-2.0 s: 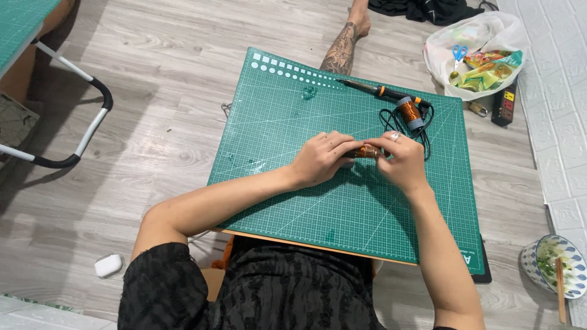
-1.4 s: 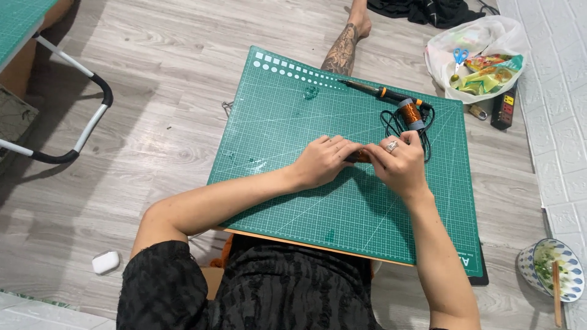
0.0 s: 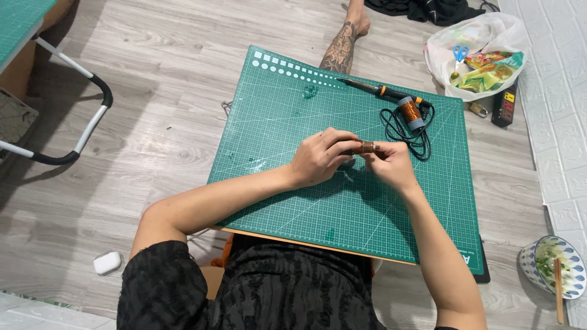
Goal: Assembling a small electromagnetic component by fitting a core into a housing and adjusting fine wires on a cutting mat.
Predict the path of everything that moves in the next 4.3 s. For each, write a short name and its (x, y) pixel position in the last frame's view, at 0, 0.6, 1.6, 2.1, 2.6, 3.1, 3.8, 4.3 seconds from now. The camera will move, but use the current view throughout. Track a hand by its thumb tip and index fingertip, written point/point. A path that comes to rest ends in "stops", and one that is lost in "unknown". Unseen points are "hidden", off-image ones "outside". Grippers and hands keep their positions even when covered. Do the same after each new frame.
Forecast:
dark tool wound with copper wire: (361, 148) (343, 128) (359, 160) (357, 152) (350, 138) (342, 125) (296, 82) (263, 67)
left hand: (353, 154)/(361, 142) (342, 132)/(345, 116) (358, 163)/(364, 152) (355, 154)/(362, 140) (344, 143)/(352, 122) (338, 129)/(347, 115) (295, 81)/(298, 80) (264, 69)/(266, 68)
right hand: (363, 153)/(358, 157) (353, 154)/(349, 154) (369, 142)/(370, 146) (371, 142)/(371, 145) (357, 146)/(355, 146) (365, 142)/(359, 138) (365, 142)/(360, 140) (372, 140)/(360, 136)

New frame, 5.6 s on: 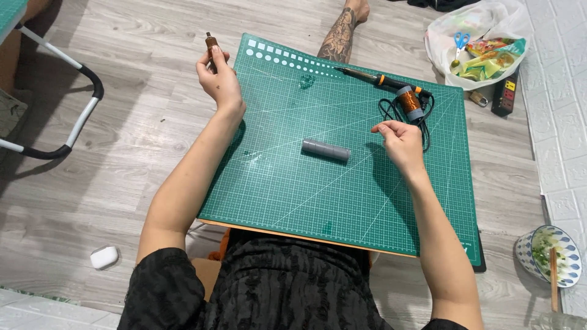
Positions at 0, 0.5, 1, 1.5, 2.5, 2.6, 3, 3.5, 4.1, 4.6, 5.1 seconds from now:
dark tool wound with copper wire: (213, 50) (211, 45) (221, 48) (223, 45) (325, 103) (329, 113) (340, 135) (343, 138) (353, 159) (349, 157) (342, 136)
left hand: (214, 48)/(216, 49) (212, 46)/(214, 45) (220, 49)/(224, 50) (224, 45)/(225, 48) (334, 109)/(330, 96) (340, 120)/(335, 104) (348, 141)/(345, 122) (347, 145)/(346, 127) (353, 166)/(360, 151) (353, 165)/(356, 146) (343, 143)/(344, 127)
right hand: (382, 128)/(373, 131) (385, 133)/(375, 137) (398, 120)/(398, 148) (396, 133)/(399, 148) (336, 137)/(344, 121) (339, 140)/(342, 131) (334, 142)/(346, 140) (349, 140)/(351, 147) (364, 136)/(361, 138) (365, 138)/(365, 141) (357, 147)/(354, 149)

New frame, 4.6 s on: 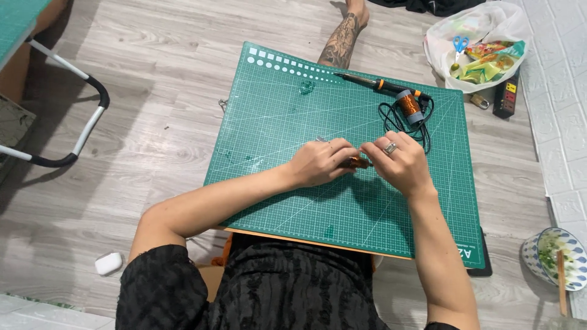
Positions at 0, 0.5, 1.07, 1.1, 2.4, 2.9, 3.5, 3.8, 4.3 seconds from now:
dark tool wound with copper wire: (351, 162) (344, 142) (344, 143) (344, 143) (355, 155) (349, 141) (347, 139) (351, 149) (355, 153)
left hand: (355, 169)/(357, 151) (345, 148)/(346, 133) (342, 147)/(346, 134) (342, 147)/(346, 134) (352, 147)/(358, 145) (344, 143)/(347, 134) (347, 142)/(345, 129) (353, 151)/(356, 140) (353, 147)/(357, 144)
right hand: (366, 143)/(367, 146) (358, 152)/(356, 154) (358, 149)/(358, 156) (358, 149)/(357, 156) (362, 142)/(364, 142) (362, 145)/(354, 142) (360, 149)/(356, 148) (370, 139)/(362, 137) (371, 137)/(365, 135)

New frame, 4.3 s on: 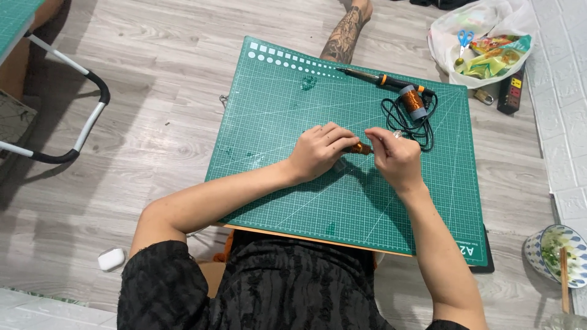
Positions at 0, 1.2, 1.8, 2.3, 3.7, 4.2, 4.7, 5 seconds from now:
dark tool wound with copper wire: (355, 148) (355, 152) (348, 144) (344, 135) (357, 150) (352, 149) (347, 135) (347, 135)
left hand: (354, 142)/(358, 138) (355, 146)/(360, 143) (345, 142)/(349, 138) (344, 137)/(343, 129) (354, 149)/(359, 144) (351, 144)/(355, 139) (344, 139)/(344, 129) (346, 137)/(348, 127)
right hand: (371, 131)/(365, 130) (362, 137)/(361, 135) (358, 135)/(355, 136) (352, 137)/(348, 137) (364, 133)/(363, 132) (361, 138)/(362, 140) (354, 142)/(352, 145) (354, 143)/(354, 143)

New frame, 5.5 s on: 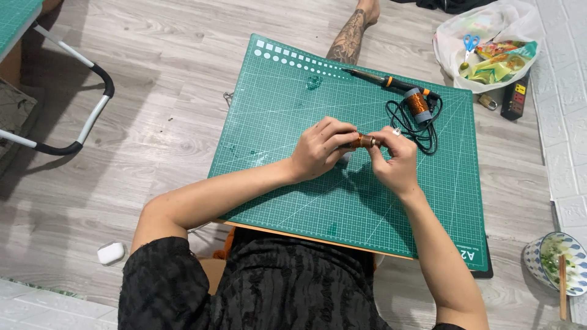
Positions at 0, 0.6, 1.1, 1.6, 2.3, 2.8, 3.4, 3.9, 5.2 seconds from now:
dark tool wound with copper wire: (358, 142) (365, 156) (356, 146) (355, 134) (358, 145) (361, 154) (352, 144) (349, 130) (357, 155)
left hand: (357, 145)/(359, 134) (362, 155)/(369, 149) (355, 143)/(360, 136) (350, 138)/(358, 127) (357, 148)/(363, 136) (359, 153)/(365, 145) (354, 141)/(359, 134) (348, 135)/(351, 116) (357, 155)/(365, 138)

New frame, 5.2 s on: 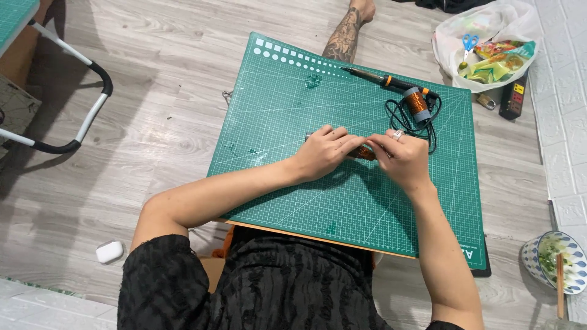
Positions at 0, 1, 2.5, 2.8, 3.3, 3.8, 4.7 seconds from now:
dark tool wound with copper wire: (359, 152) (352, 129) (346, 120) (345, 120) (348, 122) (347, 121) (361, 152)
left hand: (359, 153)/(367, 136) (351, 136)/(354, 117) (348, 127)/(344, 111) (347, 127)/(343, 111) (349, 129)/(348, 113) (348, 127)/(346, 112) (360, 153)/(363, 145)
right hand: (369, 137)/(370, 139) (360, 143)/(353, 140) (362, 150)/(352, 149) (366, 148)/(356, 148) (372, 144)/(362, 145) (368, 143)/(358, 145) (372, 134)/(375, 136)

